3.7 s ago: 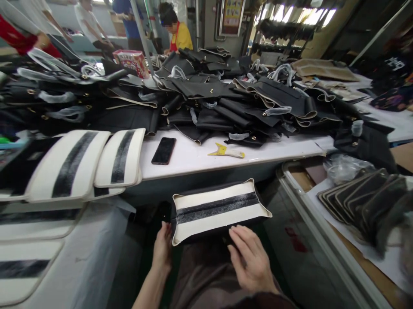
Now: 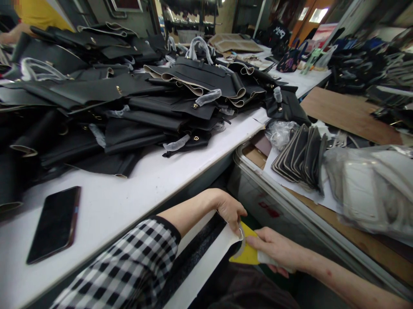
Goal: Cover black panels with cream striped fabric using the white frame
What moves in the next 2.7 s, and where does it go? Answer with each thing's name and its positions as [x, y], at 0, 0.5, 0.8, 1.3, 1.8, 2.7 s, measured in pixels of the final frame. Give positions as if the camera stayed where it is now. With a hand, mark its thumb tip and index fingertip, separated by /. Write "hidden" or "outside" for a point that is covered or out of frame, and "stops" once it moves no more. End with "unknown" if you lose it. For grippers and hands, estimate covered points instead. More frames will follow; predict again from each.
black bag body with cream striped base: [201, 256] [199, 256] [197, 254] [196, 253] [195, 255] [170, 278]
yellow scraper tool: [253, 251] [244, 253] [241, 252] [240, 251] [242, 250] [235, 261]
left hand: [237, 237]/[249, 219] [234, 236]/[248, 221] [232, 235]/[245, 231] [232, 235]/[238, 235] [229, 239]/[234, 232] [217, 195]/[217, 185]
right hand: [245, 237]/[253, 254] [239, 237]/[245, 261] [238, 238]/[241, 263] [237, 235]/[242, 263] [236, 234]/[244, 259] [229, 238]/[233, 274]

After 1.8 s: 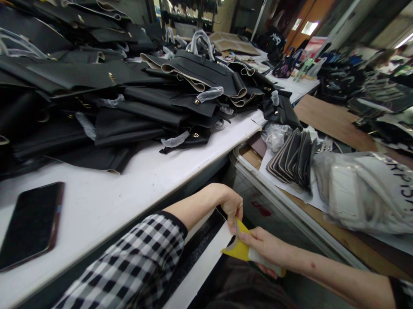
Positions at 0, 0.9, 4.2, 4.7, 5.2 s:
black bag body with cream striped base: [197, 256] [171, 282] [190, 260] stops
yellow scraper tool: [247, 250] [237, 257] [220, 189] [221, 192] [220, 195]
left hand: [232, 238]/[236, 232] [220, 195]/[218, 184] [211, 205]/[210, 206] [210, 207]/[202, 188] [209, 206]/[208, 209]
right hand: [238, 233]/[244, 258] [231, 237]/[235, 274] [218, 189]/[222, 205] [206, 182]/[217, 188] [200, 189]/[211, 190]

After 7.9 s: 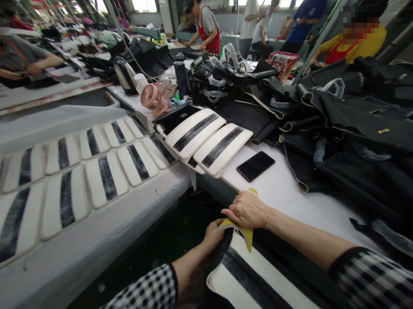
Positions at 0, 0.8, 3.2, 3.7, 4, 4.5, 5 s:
black bag body with cream striped base: [258, 280] [265, 289] outside outside outside outside outside
yellow scraper tool: [244, 225] [246, 230] outside outside outside outside outside
left hand: [229, 217]/[230, 223] [237, 236]/[232, 242] unknown
right hand: [224, 212]/[236, 216] [225, 215]/[239, 220] [204, 291]/[192, 277] [210, 291]/[195, 275] [215, 295]/[196, 278] [216, 287]/[194, 285] [218, 285]/[195, 292]

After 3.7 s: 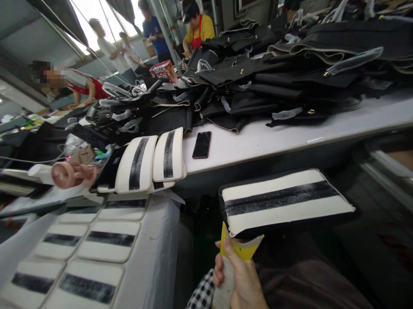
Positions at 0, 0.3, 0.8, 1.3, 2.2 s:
black bag body with cream striped base: [283, 202] [283, 202] [285, 195] [289, 192] [291, 194]
yellow scraper tool: [234, 259] [235, 257] [241, 253] [246, 248] [248, 244]
right hand: [228, 238]/[220, 245] [230, 235]/[221, 246] [228, 232]/[222, 251] [230, 230]/[227, 254] [232, 228]/[229, 253]

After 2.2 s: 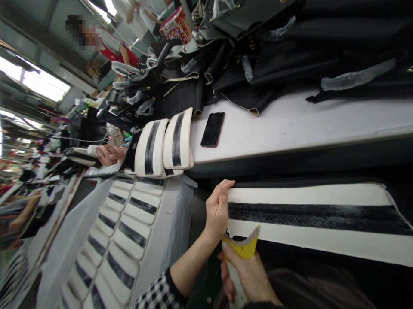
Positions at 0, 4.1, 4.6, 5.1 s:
black bag body with cream striped base: [313, 218] [295, 231] [280, 209] [283, 210]
yellow scraper tool: [240, 259] [313, 112] stops
left hand: [223, 190]/[234, 185] [219, 209]/[210, 182] unknown

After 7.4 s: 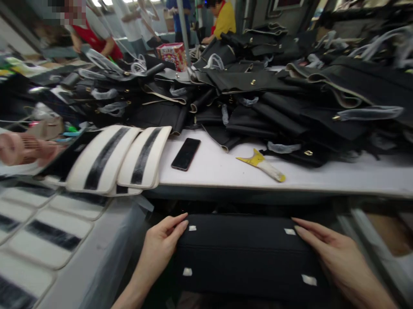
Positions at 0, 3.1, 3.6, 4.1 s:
black base panel with metal feet: [244, 254] [241, 264] [238, 258] [235, 258]
left hand: [186, 222]/[187, 216] [179, 252]/[170, 267] [181, 254]/[170, 269] [182, 253]/[172, 267]

